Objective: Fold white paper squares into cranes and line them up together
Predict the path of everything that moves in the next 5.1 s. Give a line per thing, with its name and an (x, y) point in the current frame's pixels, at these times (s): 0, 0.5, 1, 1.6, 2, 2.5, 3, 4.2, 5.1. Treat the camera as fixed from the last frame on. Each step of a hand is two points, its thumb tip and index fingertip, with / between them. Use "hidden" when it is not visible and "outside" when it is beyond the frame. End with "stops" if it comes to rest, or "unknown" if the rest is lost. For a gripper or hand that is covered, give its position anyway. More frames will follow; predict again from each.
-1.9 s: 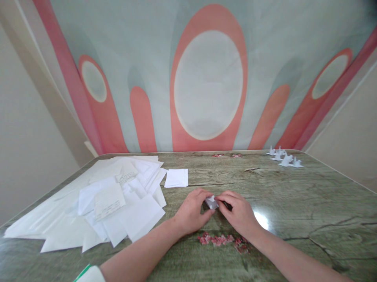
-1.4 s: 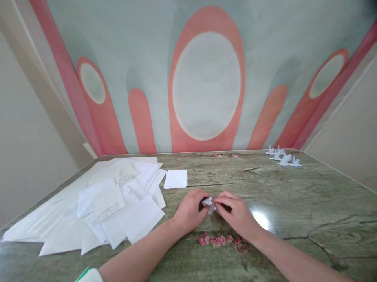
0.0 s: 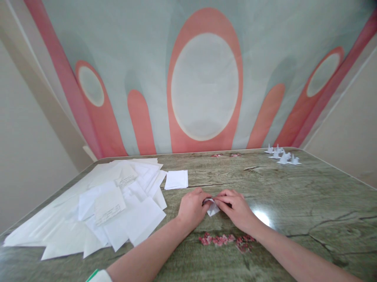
left hand: (210, 202)/(213, 199) (209, 202)/(212, 201) (209, 202)/(212, 200) (208, 205)/(211, 204) (213, 204)/(210, 209) (213, 203)/(216, 199) (212, 203)/(216, 203) (216, 208)/(216, 208) (215, 209)/(217, 211)

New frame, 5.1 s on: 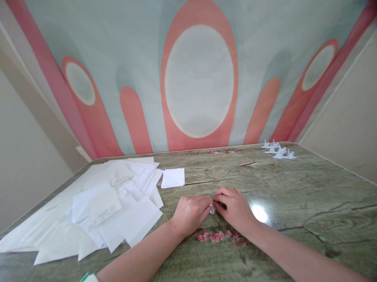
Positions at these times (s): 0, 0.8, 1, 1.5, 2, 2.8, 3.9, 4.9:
partly folded white paper crane: (212, 208) (212, 207) (211, 206) (211, 206) (213, 206) (214, 204) (212, 199) (211, 199)
left hand: (211, 206)/(214, 208) (210, 207)/(213, 205) (209, 205)/(214, 204) (209, 204)/(213, 204) (210, 204)/(210, 203) (219, 217)/(216, 202) (219, 218)/(217, 200) (212, 224)/(216, 204)
right hand: (214, 203)/(212, 202) (216, 202)/(213, 202) (215, 202)/(214, 202) (215, 202)/(215, 203) (220, 201)/(215, 202) (222, 201)/(216, 202) (225, 196)/(210, 197) (221, 199)/(211, 190)

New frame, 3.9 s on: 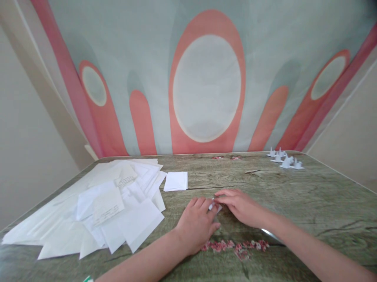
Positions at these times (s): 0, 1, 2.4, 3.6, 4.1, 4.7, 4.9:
left hand: (222, 226)/(221, 207) (214, 232)/(219, 212) (208, 213)/(213, 210) (206, 209)/(205, 206) (206, 206)/(208, 207) stops
right hand: (229, 204)/(213, 203) (224, 207)/(215, 197) (222, 211)/(214, 211) (219, 214)/(208, 208) stops

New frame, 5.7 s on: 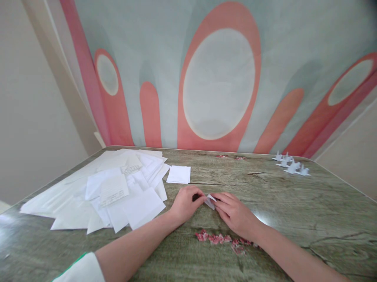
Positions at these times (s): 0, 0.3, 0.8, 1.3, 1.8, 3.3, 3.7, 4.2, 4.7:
left hand: (206, 198)/(205, 200) (210, 198)/(209, 196) (211, 198)/(209, 196) (209, 200)/(209, 196) (210, 201)/(209, 195) (209, 199)/(210, 194) (210, 200)/(210, 195) (209, 199)/(211, 193) (210, 197)/(213, 198)
right hand: (219, 208)/(210, 203) (219, 206)/(210, 204) (220, 206)/(212, 205) (219, 201)/(215, 197) (215, 196)/(210, 199) (212, 198)/(209, 198) (213, 197)/(209, 199) (215, 200)/(211, 199) (216, 197)/(213, 202)

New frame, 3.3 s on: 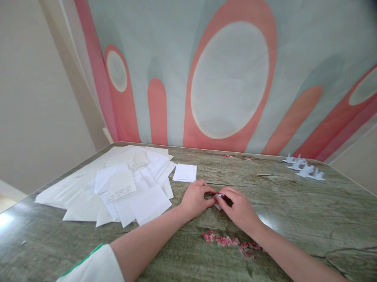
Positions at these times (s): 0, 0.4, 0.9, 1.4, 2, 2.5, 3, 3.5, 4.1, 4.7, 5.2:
left hand: (215, 199)/(216, 194) (217, 200)/(217, 194) (216, 199)/(217, 193) (218, 197)/(220, 198) (217, 198)/(220, 198) (215, 199)/(220, 198) (219, 199)/(222, 199) (221, 202)/(222, 201) (221, 200)/(221, 201) (216, 202)/(217, 202) (215, 203)/(216, 204)
right hand: (219, 198)/(216, 198) (220, 197)/(216, 199) (222, 200)/(218, 199) (224, 197)/(220, 202) (223, 198)/(219, 202) (223, 200)/(217, 200) (224, 201)/(218, 202) (222, 203)/(218, 205) (223, 203)/(219, 205) stops

